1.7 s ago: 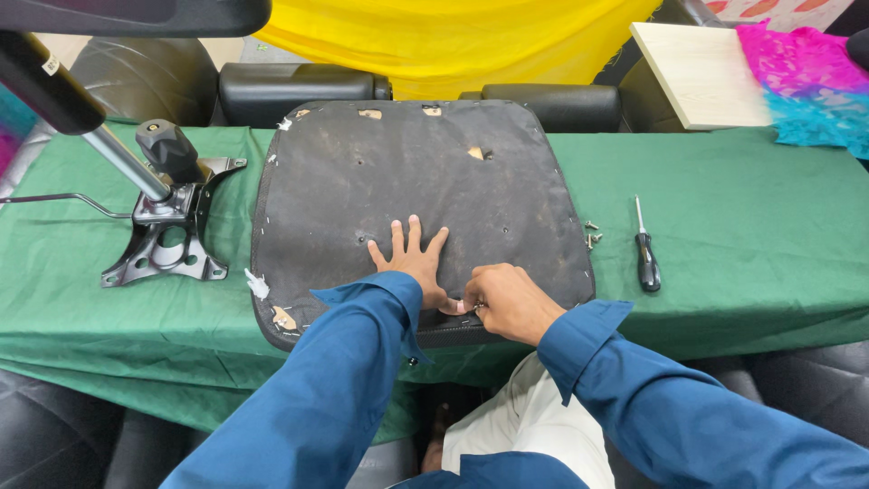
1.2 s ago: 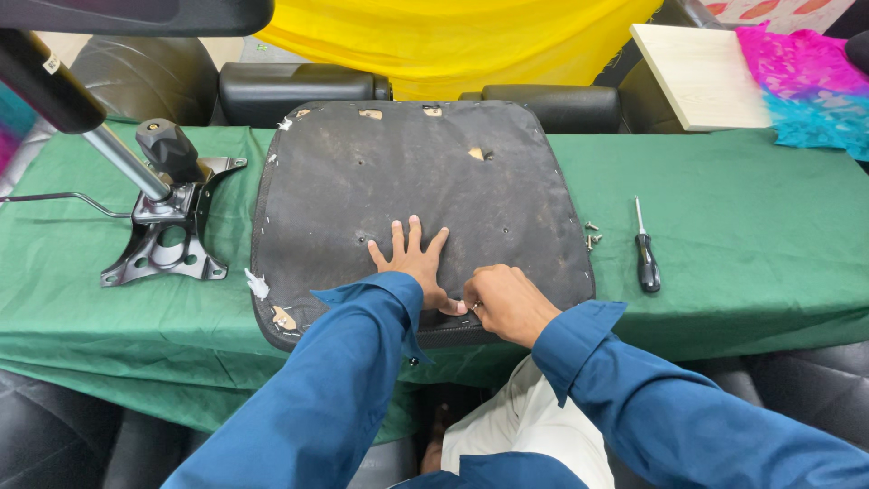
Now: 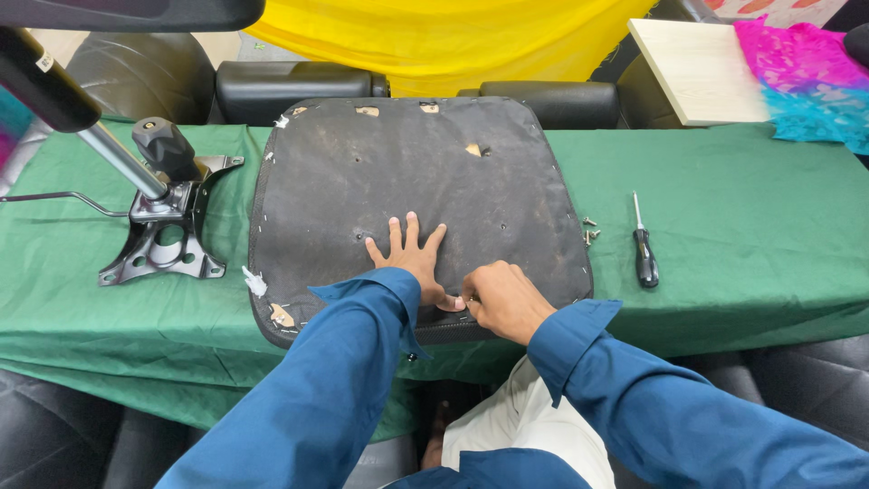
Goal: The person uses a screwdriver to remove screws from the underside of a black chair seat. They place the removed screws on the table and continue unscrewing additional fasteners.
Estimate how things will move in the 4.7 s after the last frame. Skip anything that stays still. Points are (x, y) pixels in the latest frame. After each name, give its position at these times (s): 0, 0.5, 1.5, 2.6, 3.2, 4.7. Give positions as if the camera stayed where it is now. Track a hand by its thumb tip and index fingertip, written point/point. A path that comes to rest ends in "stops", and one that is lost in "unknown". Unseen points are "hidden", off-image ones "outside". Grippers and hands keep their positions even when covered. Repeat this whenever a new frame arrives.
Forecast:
silver screw: hidden hidden (476, 301) (476, 298) (528, 227) (608, 231)
right hand: (473, 303)/(467, 297) (470, 301)/(474, 296) (483, 303)/(468, 297) (478, 301)/(470, 294) (534, 227)/(527, 223) (640, 269)/(658, 266)

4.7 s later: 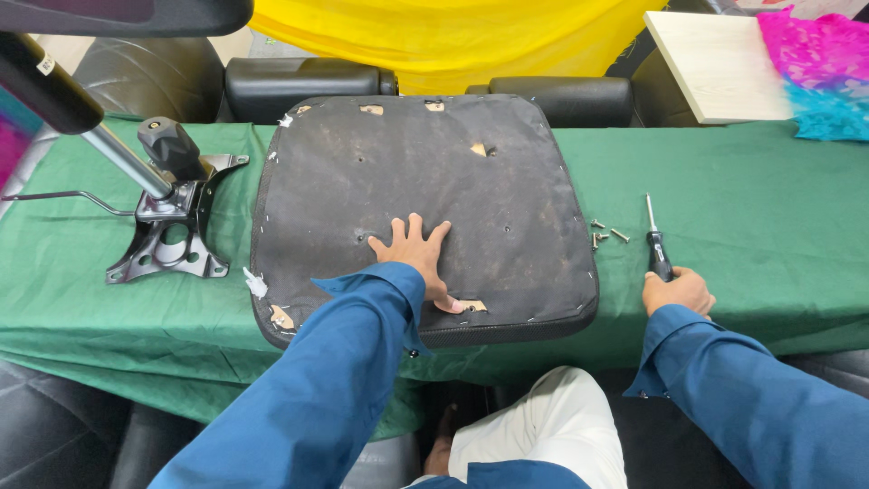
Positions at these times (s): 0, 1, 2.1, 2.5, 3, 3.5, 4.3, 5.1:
black-handled screwdriver: (656, 249) (423, 266) (368, 265) (375, 248) (348, 265) (354, 258) stops
left hand: (455, 316)/(444, 225) (368, 310)/(373, 233) (376, 315)/(370, 239) stops
right hand: (652, 275)/(671, 272) (445, 232)/(444, 205) (386, 256)/(376, 206) (385, 243)/(378, 204) (367, 259)/(342, 224) (375, 240)/(359, 206) (368, 223)/(359, 197) (387, 224)/(365, 198)

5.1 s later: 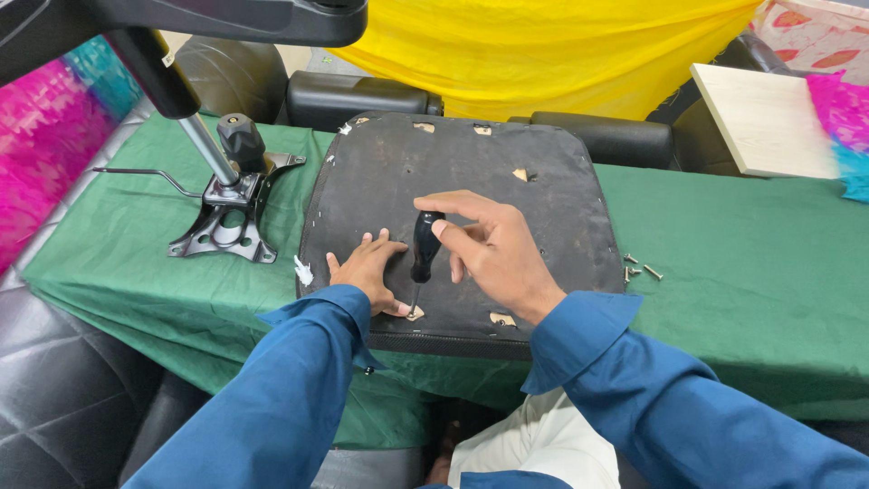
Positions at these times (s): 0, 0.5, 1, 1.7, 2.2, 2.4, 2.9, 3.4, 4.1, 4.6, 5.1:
right hand: (437, 233)/(419, 207) (444, 225)/(430, 209) (435, 228)/(428, 209) (424, 228)/(423, 211) (430, 222)/(426, 215) (422, 228)/(415, 211) (419, 232)/(412, 210) (426, 227)/(421, 208) (442, 221)/(431, 201) (441, 219)/(420, 205) (432, 225)/(418, 207)

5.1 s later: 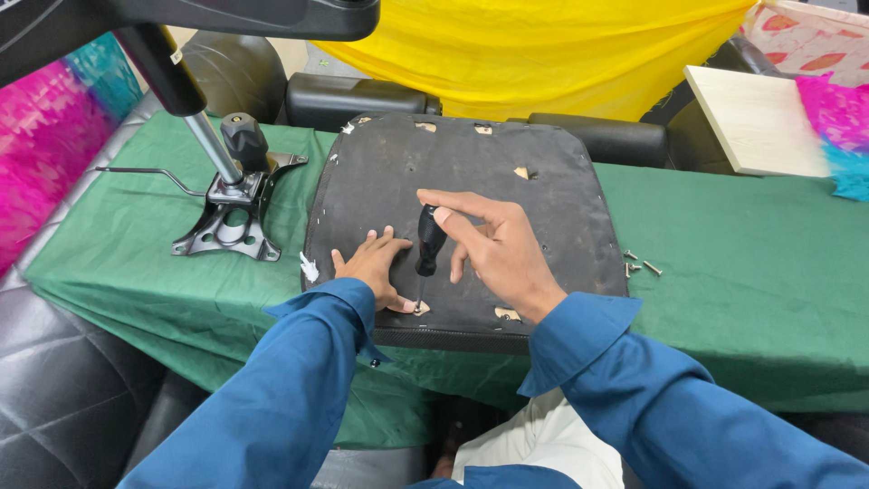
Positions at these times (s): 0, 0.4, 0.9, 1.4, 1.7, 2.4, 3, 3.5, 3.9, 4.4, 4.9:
right hand: (438, 222)/(423, 205) (441, 220)/(428, 197) (438, 216)/(427, 199) (427, 221)/(421, 198) (429, 218)/(429, 200) (432, 215)/(427, 195) (438, 208)/(428, 197) (438, 214)/(431, 200) (441, 218)/(430, 194) (446, 219)/(438, 194) (449, 219)/(437, 197)

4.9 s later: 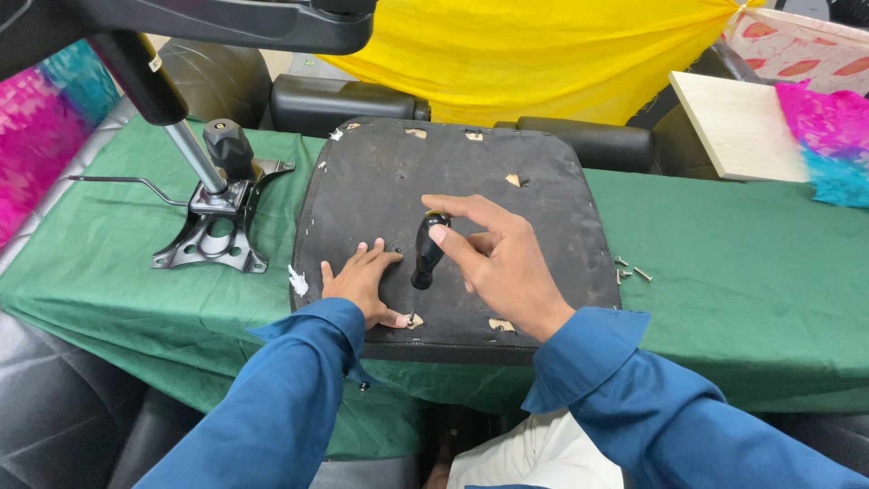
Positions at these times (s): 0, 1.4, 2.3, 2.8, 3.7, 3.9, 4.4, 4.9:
right hand: (439, 238)/(426, 216) (418, 235)/(414, 221) (436, 227)/(430, 214) (438, 230)/(432, 216) (451, 234)/(435, 213) (442, 233)/(435, 219) stops

